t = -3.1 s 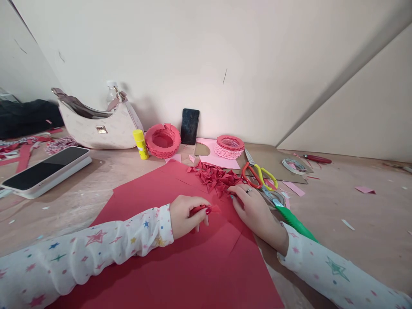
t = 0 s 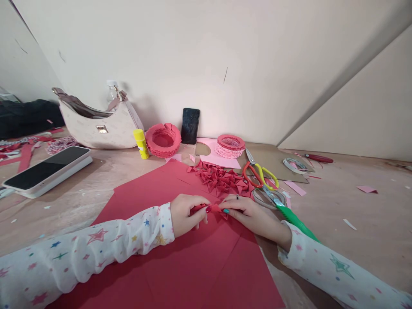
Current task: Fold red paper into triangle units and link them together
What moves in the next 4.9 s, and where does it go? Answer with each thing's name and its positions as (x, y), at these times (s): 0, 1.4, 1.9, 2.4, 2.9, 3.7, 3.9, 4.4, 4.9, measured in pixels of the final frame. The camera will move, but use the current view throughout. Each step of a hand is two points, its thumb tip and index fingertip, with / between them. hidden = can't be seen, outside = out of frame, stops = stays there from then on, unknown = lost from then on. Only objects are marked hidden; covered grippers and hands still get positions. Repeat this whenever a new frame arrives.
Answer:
linked red paper triangle strip: (209, 209) (211, 218) (210, 217) (210, 217) (210, 217) (210, 216) (210, 209) (209, 219) (212, 233)
left hand: (208, 209)/(212, 214) (207, 219)/(213, 219) (205, 216)/(208, 217) (204, 216)/(208, 217) (204, 216)/(208, 218) (204, 213)/(209, 216) (202, 207)/(207, 209) (204, 217)/(208, 219) (207, 235)/(211, 235)
right hand: (227, 208)/(215, 211) (228, 210)/(221, 212) (228, 208)/(216, 209) (227, 209)/(215, 209) (228, 209)/(214, 205) (226, 214)/(215, 213) (224, 219)/(215, 217) (224, 226)/(214, 221) (221, 222)/(214, 221)

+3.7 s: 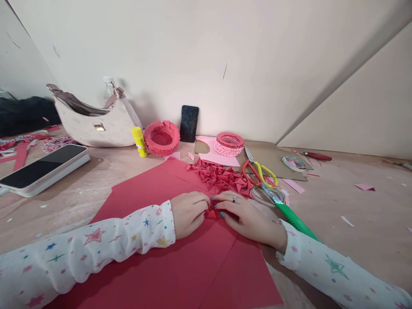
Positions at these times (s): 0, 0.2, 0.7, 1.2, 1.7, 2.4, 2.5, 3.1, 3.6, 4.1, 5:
linked red paper triangle strip: (210, 214) (209, 207) (209, 217) (212, 231) (212, 227) (212, 225) (212, 225) (208, 210) (210, 211) stops
left hand: (204, 212)/(208, 214) (202, 205)/(207, 207) (204, 215)/(208, 218) (207, 233)/(211, 233) (206, 225)/(212, 226) (206, 223)/(212, 225) (206, 223)/(211, 224) (201, 209)/(204, 211) (204, 208)/(210, 207) (206, 213)/(210, 210) (205, 213)/(209, 209)
right hand: (225, 212)/(214, 211) (224, 217)/(215, 215) (223, 224)/(214, 219) (221, 220)/(213, 219) (224, 215)/(219, 218) (227, 214)/(221, 214) (225, 214)/(221, 214) (221, 220)/(212, 219) (225, 214)/(216, 214) stops

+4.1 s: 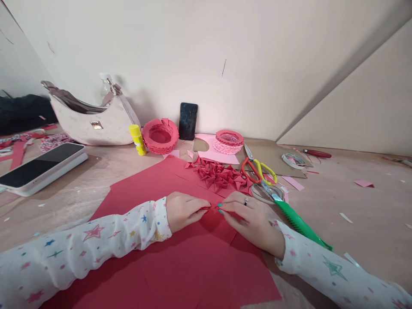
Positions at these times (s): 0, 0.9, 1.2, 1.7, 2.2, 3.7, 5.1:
linked red paper triangle strip: (212, 208) (211, 207) (212, 207) (212, 208) (211, 204) (210, 203) (211, 220)
left hand: (205, 210)/(210, 207) (205, 210)/(208, 206) (202, 212)/(210, 207) (204, 212)/(211, 208) (204, 205)/(210, 204) (207, 209)/(210, 200) (207, 217)/(210, 222)
right hand: (226, 211)/(219, 210) (226, 213)/(219, 213) (226, 213)/(217, 211) (225, 213)/(216, 211) (228, 206)/(220, 205) (227, 202)/(221, 202) (219, 222)/(210, 217)

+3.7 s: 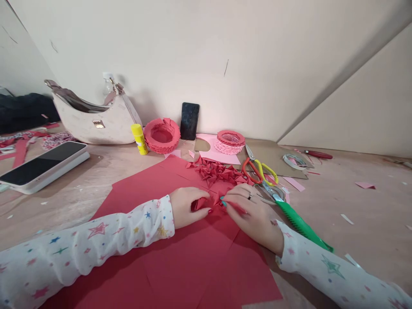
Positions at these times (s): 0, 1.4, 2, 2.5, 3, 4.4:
linked red paper triangle strip: (211, 203) (212, 219) (213, 213) (218, 205) (214, 199) (214, 204)
left hand: (209, 209)/(211, 199) (209, 216)/(211, 222) (206, 217)/(209, 220) (203, 209)/(216, 210) (200, 204)/(210, 200) (205, 205)/(215, 201)
right hand: (229, 202)/(222, 202) (220, 221)/(212, 216) (225, 212)/(216, 210) (230, 206)/(224, 205) (232, 199)/(230, 196) (228, 209)/(222, 209)

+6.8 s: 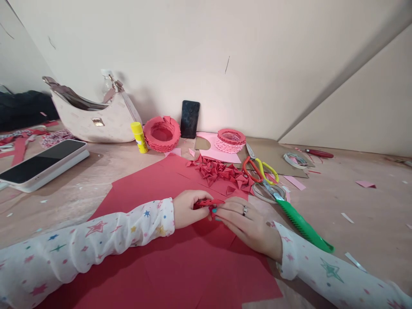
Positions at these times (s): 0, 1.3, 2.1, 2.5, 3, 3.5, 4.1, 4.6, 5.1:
right hand: (225, 219)/(215, 216) (226, 209)/(222, 211) (221, 212)/(215, 212) (224, 211)/(217, 210) (229, 209)/(226, 210) (227, 211)/(220, 209) (228, 210)/(219, 207) (225, 212)/(218, 210) (224, 211)/(217, 210)

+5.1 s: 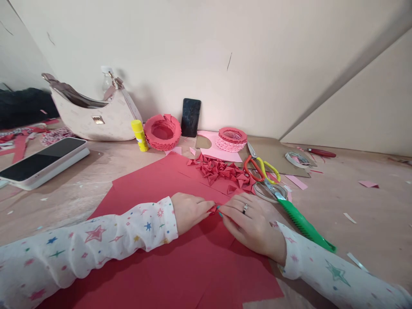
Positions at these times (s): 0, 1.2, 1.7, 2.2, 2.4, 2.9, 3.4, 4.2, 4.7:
linked red paper triangle strip: (214, 208) (214, 205) (212, 204) (213, 206) (214, 208) (214, 207) (217, 217) (219, 217) (217, 210)
folded red paper triangle unit: (231, 189) (231, 189) (228, 190) (220, 196) (219, 198) (220, 202) (221, 210) (227, 208) (224, 208)
left hand: (211, 211)/(212, 206) (209, 206)/(212, 204) (207, 206)/(212, 203) (208, 208)/(213, 205) (209, 210)/(213, 209) (210, 211)/(213, 208) (212, 217)/(214, 215) (213, 218)/(215, 216) (210, 213)/(215, 209)
right hand: (226, 213)/(219, 211) (239, 192)/(227, 180) (232, 194)/(223, 185) (231, 196)/(218, 188) (228, 203)/(210, 195) (229, 201)/(216, 195) (226, 207)/(216, 206) (231, 208)/(225, 209) (234, 210)/(224, 209)

